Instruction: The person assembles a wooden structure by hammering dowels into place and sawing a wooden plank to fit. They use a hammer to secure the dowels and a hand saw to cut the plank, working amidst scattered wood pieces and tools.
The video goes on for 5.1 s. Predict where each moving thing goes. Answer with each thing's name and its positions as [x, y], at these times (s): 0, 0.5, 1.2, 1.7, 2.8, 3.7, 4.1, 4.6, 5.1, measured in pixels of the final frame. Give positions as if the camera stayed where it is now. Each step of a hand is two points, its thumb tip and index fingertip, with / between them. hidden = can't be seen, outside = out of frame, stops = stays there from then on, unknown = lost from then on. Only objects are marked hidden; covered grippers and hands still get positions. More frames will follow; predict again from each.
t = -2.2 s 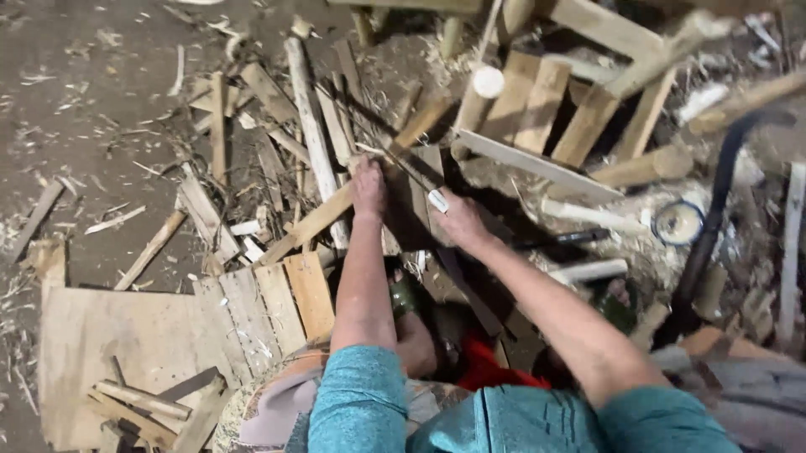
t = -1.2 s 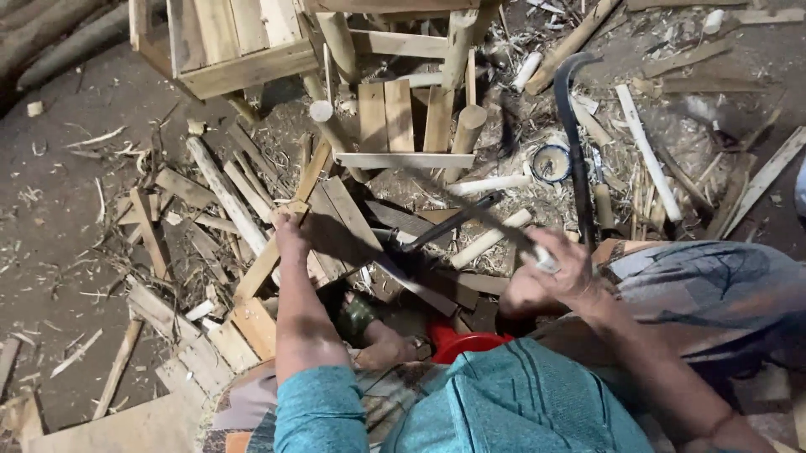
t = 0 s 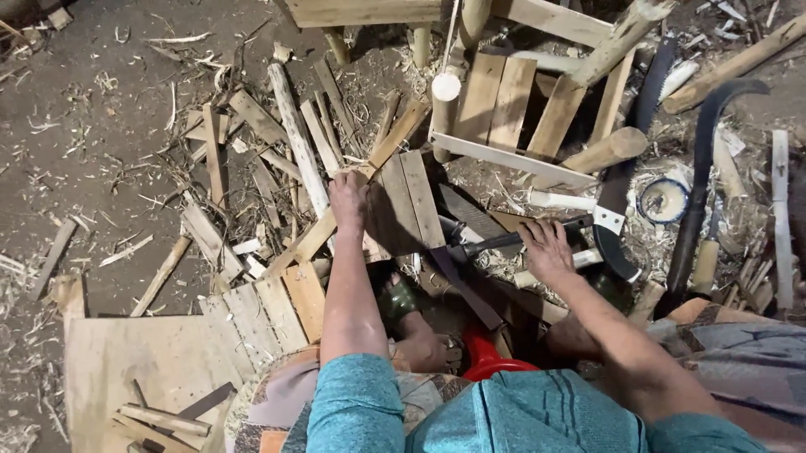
black claw hammer: [506, 240] [523, 258] [502, 245] [492, 259] [487, 277] stops
long-handled black billhook: [696, 195] [696, 195] [696, 195] [696, 195] [696, 195] [730, 190] [762, 183] [430, 181] [392, 175]
pale wooden slat: [306, 244] [300, 248] [287, 250] [291, 249] [318, 234] [285, 248] [279, 256] [274, 250] [264, 249]
left hand: [369, 190]/[356, 177] [369, 192]/[357, 179] [372, 191]/[363, 174] [370, 192]/[362, 176] [368, 186]/[359, 174] [358, 185]/[351, 168] [356, 183]/[357, 169] [361, 176]/[355, 170] [357, 174]/[355, 172]
right hand: [530, 256]/[520, 229] [532, 265]/[530, 251] [518, 269]/[528, 252] [514, 281]/[515, 269] [594, 218]/[601, 216] [693, 218]/[716, 217] [771, 136]/[774, 155] [428, 210]/[434, 188] [398, 200]/[391, 172]

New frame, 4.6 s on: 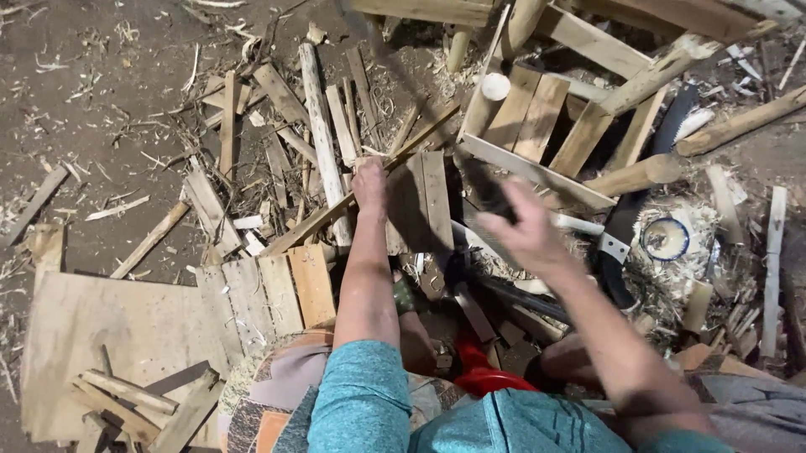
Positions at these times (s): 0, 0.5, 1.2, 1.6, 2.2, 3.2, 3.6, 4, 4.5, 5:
long-handled black billhook: [481, 182] [427, 173] [423, 189] [429, 180] [433, 183] [458, 210] [465, 234] [476, 225] [499, 206] [489, 191]
short tan wooden slat: [421, 135] [422, 131] [422, 130] [429, 133] [429, 140] [355, 112] [322, 140] [369, 216] [395, 226] [391, 205]
pale wooden slat: [309, 225] [307, 224] [302, 224] [310, 223] [312, 224] [327, 209] stops
left hand: [386, 172]/[382, 166] [384, 169]/[383, 168] [379, 169]/[380, 169] [384, 176]/[383, 175] [384, 173]/[384, 173] [345, 154]/[331, 160] [393, 185]/[379, 178] [435, 233]/[427, 232] [409, 232]/[393, 214] [399, 205]/[393, 209]
right hand: [471, 212]/[481, 191] [430, 199]/[428, 171] [432, 212]/[430, 186] [437, 206]/[433, 177] [440, 213]/[436, 189] [458, 230]/[460, 198] [441, 247]/[459, 223] [447, 244]/[470, 205] [470, 225]/[480, 202] [467, 223]/[489, 194]

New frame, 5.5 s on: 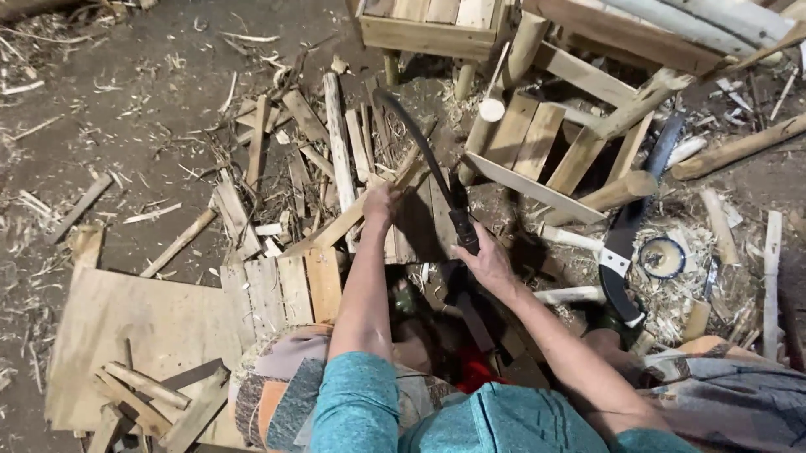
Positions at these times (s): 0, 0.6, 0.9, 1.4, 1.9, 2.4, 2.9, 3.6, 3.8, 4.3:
long-handled black billhook: [458, 216] [449, 219] [451, 224] [447, 219] [447, 213] [451, 221] [453, 226] [732, 206] outside outside
short tan wooden slat: [408, 164] [419, 169] [418, 172] [419, 172] [421, 173] [413, 178] [422, 178] [414, 184] stops
left hand: [398, 192]/[395, 190] [400, 191]/[395, 185] [390, 193]/[388, 192] [388, 194]/[391, 194] [392, 196]/[392, 193] [399, 211]/[397, 191] [405, 202]/[402, 189] stops
right hand: [451, 249]/[464, 230] [456, 245]/[453, 219] [458, 245]/[455, 219] [455, 242]/[452, 217] [454, 237]/[451, 212] [458, 244]/[455, 219] [459, 247]/[457, 224] [714, 215]/[714, 204] outside outside

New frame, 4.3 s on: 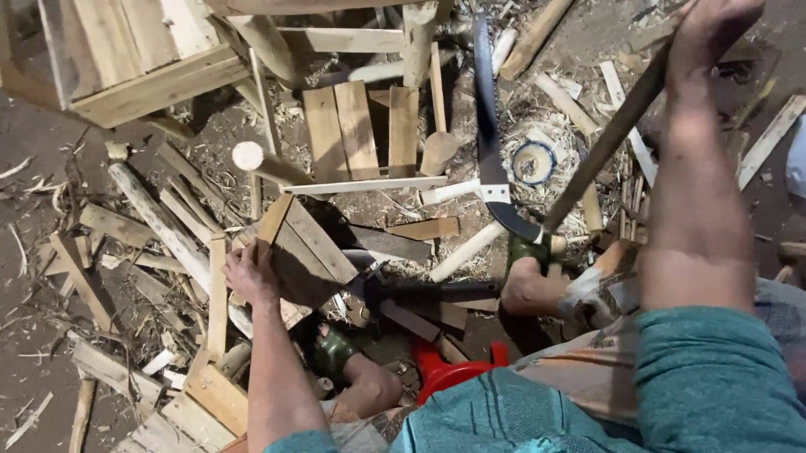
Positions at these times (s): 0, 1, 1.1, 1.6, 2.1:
long-handled black billhook: [655, 78] [528, 113] stops
short tan wooden slat: [271, 224] [268, 216] [272, 214] [270, 215] [254, 213]
right hand: outside [586, 141]/[600, 130] [596, 149]/[613, 137] [597, 166]/[619, 160] [627, 51]/[629, 82]

